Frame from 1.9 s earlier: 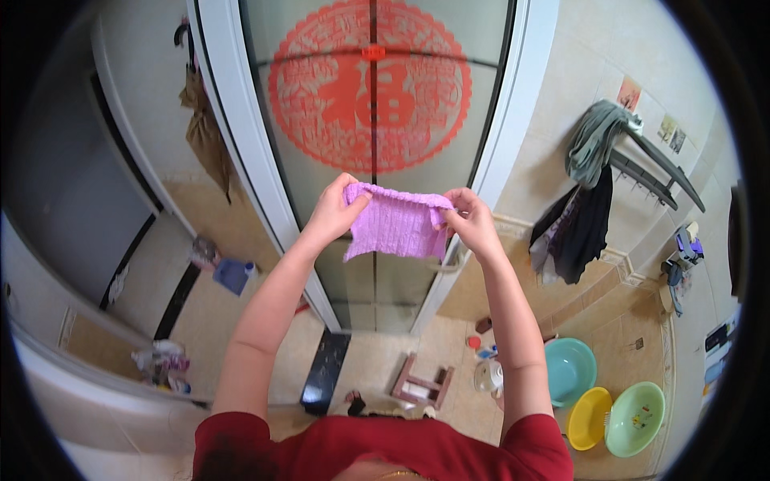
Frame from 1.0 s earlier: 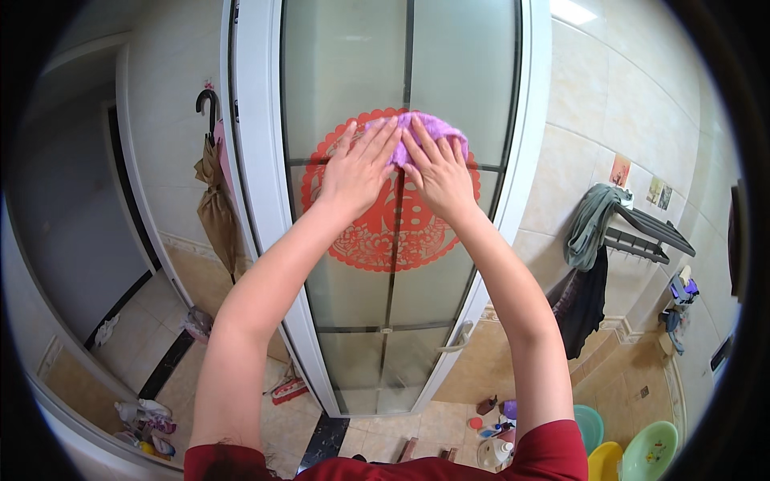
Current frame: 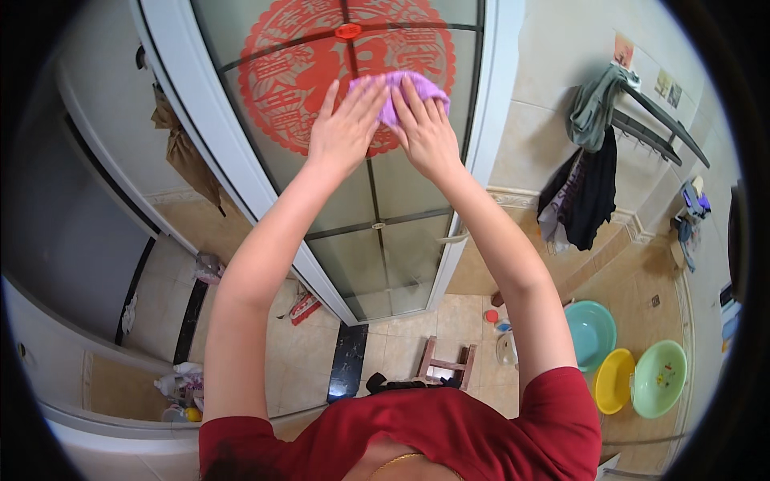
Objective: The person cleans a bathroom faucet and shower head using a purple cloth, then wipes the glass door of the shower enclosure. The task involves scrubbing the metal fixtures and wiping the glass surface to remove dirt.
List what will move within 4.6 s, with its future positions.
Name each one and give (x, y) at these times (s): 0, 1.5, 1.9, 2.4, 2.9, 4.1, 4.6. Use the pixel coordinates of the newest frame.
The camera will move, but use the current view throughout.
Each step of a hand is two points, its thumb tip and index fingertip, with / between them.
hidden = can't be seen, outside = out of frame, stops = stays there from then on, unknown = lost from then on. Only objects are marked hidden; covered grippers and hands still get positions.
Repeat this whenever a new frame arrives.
purple cloth: (399, 97) hidden hidden (454, 155) (459, 167) (449, 219) (452, 222)
right hand: (395, 127)/(398, 90) (443, 138)/(459, 101) (445, 144)/(458, 106) (449, 177)/(453, 147) (454, 191)/(464, 165) (451, 216)/(457, 208) (461, 215)/(466, 211)

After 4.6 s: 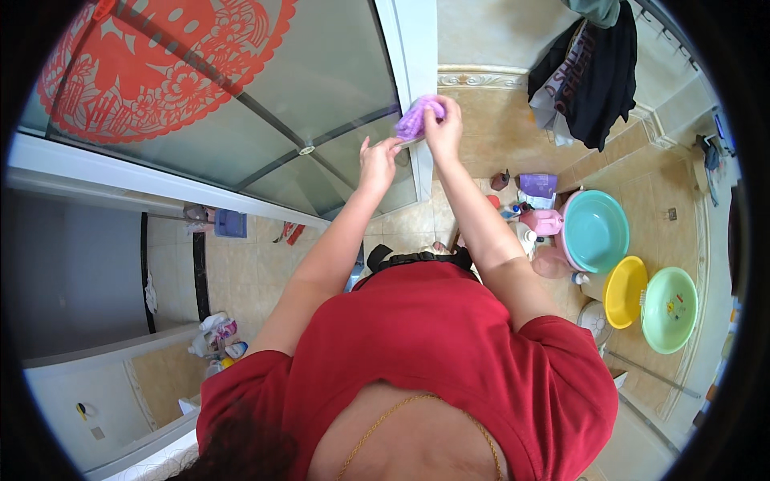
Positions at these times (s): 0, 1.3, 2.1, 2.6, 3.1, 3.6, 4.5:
purple cloth: (417, 118) (428, 154) (422, 136) (441, 138) (438, 152) (434, 150) (408, 139)
left hand: (397, 145)/(402, 140) (400, 149)/(404, 145) (400, 149)/(397, 151) (397, 150)/(396, 154) (397, 150)/(395, 154) (393, 133)/(401, 140) (399, 130)/(398, 126)
right hand: (427, 108)/(433, 102) (440, 125)/(448, 120) (419, 145)/(412, 131) (423, 153)/(408, 138) (412, 160)/(397, 144) (455, 129)/(441, 108) (459, 125)/(456, 116)

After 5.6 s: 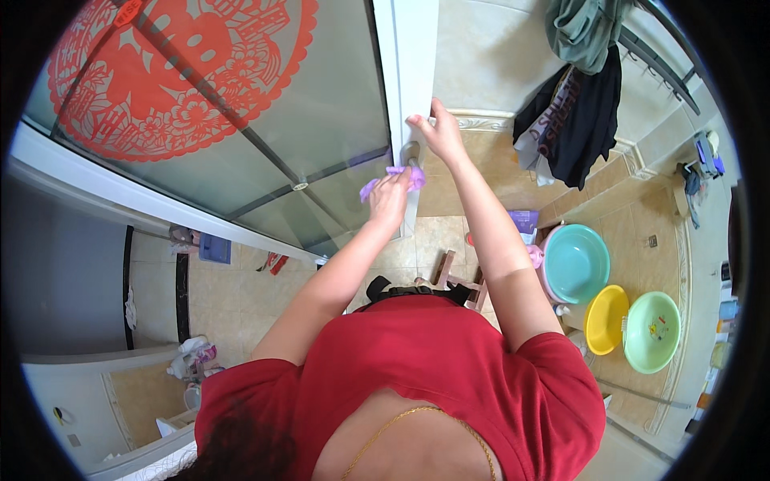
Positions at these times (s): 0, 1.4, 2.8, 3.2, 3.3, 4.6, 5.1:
purple cloth: (395, 182) (341, 134) (216, 203) (296, 157) (246, 171) (92, 152) (55, 161)
left hand: (406, 185)/(406, 170) (380, 144)/(356, 118) (249, 176)/(217, 187) (338, 165)/(297, 145) (288, 165)/(247, 159) (133, 139)/(96, 134) (88, 152)/(58, 144)
right hand: (407, 116)/(420, 101) (404, 116)/(415, 104) (415, 113)/(422, 103) (416, 114)/(423, 101) (419, 114)/(424, 100) (224, 182)/(188, 171) (198, 172)/(168, 173)

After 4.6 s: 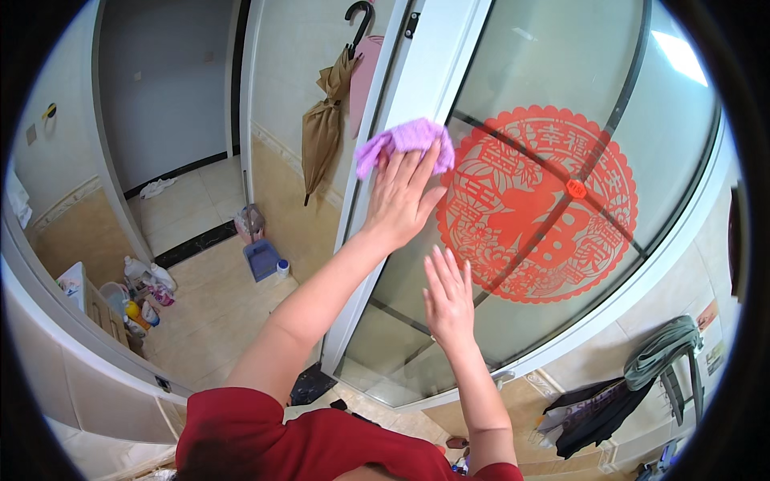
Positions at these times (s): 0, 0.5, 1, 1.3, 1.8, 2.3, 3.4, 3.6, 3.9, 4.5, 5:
purple cloth: (405, 146) (393, 99) (412, 134) (412, 148) (406, 143) (405, 160) (457, 83) (428, 144) (463, 65) (422, 175) (392, 240)
left hand: (437, 194)/(428, 147) (420, 150)/(420, 105) (433, 188)/(439, 140) (428, 207)/(434, 160) (425, 206)/(434, 161) (392, 218)/(410, 198) (381, 125)/(390, 106) (395, 78)/(405, 49) (424, 84)/(436, 51) (414, 97)/(426, 65) (401, 142)/(410, 105)
right hand: (428, 290)/(427, 259) (408, 256)/(398, 230) (421, 260)/(406, 239) (418, 263)/(408, 244) (415, 263)/(407, 241) (389, 189)/(417, 156) (451, 100)/(474, 58) (428, 153)/(451, 115) (452, 83)/(478, 46) (407, 190)/(428, 162) (388, 245)/(403, 226)

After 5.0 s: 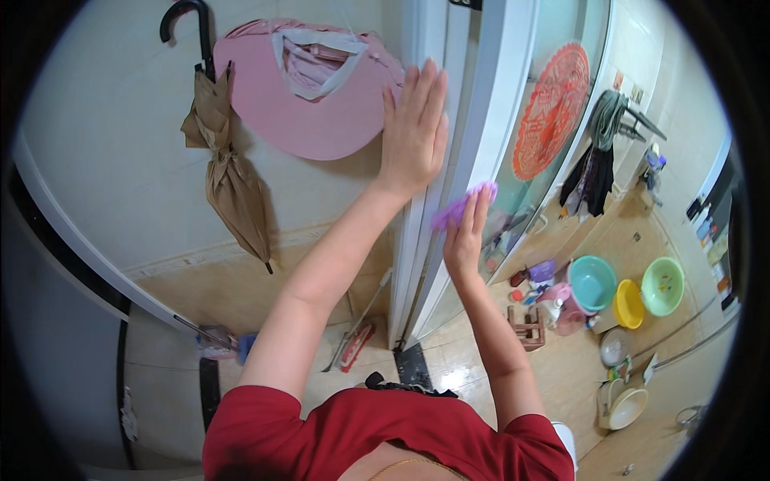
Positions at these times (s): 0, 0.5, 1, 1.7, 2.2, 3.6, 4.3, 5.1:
purple cloth: (464, 207) (426, 160) (477, 138) (461, 211) (416, 226) (422, 294) (413, 293) (494, 213)
left hand: (434, 122)/(434, 79) (356, 182)/(361, 157) (436, 149)/(451, 121) (432, 155)/(458, 132) (426, 159)/(452, 126) (448, 195)/(472, 188) (437, 193)/(465, 182) (447, 211)/(458, 193)
right hand: (456, 214)/(472, 189) (424, 179)/(415, 144) (475, 155)/(498, 120) (449, 224)/(474, 203) (408, 246)/(419, 218) (414, 299)/(435, 281) (409, 291)/(416, 288) (482, 219)/(506, 204)

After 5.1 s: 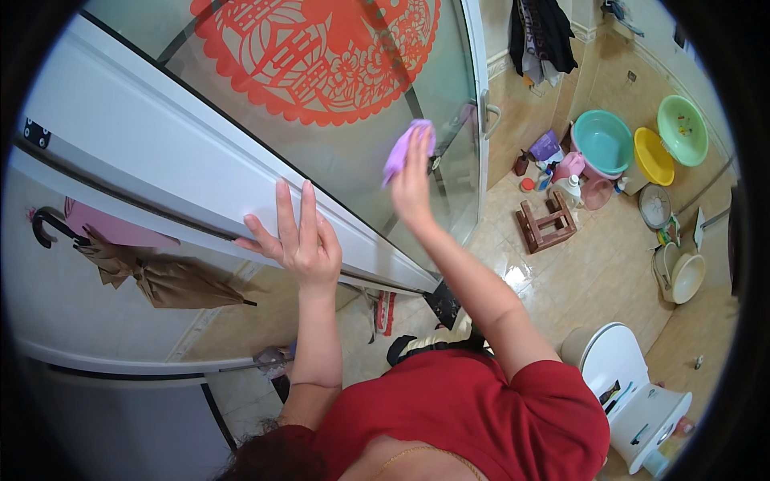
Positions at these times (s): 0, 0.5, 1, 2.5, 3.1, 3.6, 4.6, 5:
purple cloth: (408, 149) (446, 109) (445, 112) (442, 125) (442, 125) (442, 123) (410, 126) (408, 165)
left hand: (308, 215)/(306, 187) (298, 226)/(275, 204) (424, 220)/(417, 196) (443, 130)/(447, 131) (443, 130)/(449, 133) (444, 129)/(449, 131) (413, 130)/(415, 130) (405, 168)/(407, 167)
right hand: (397, 165)/(418, 129) (434, 130)/(449, 92) (438, 135)/(437, 101) (465, 104)/(465, 108) (470, 90)/(468, 96) (485, 127)/(492, 129) (433, 93)/(416, 107) (422, 133)/(409, 147)

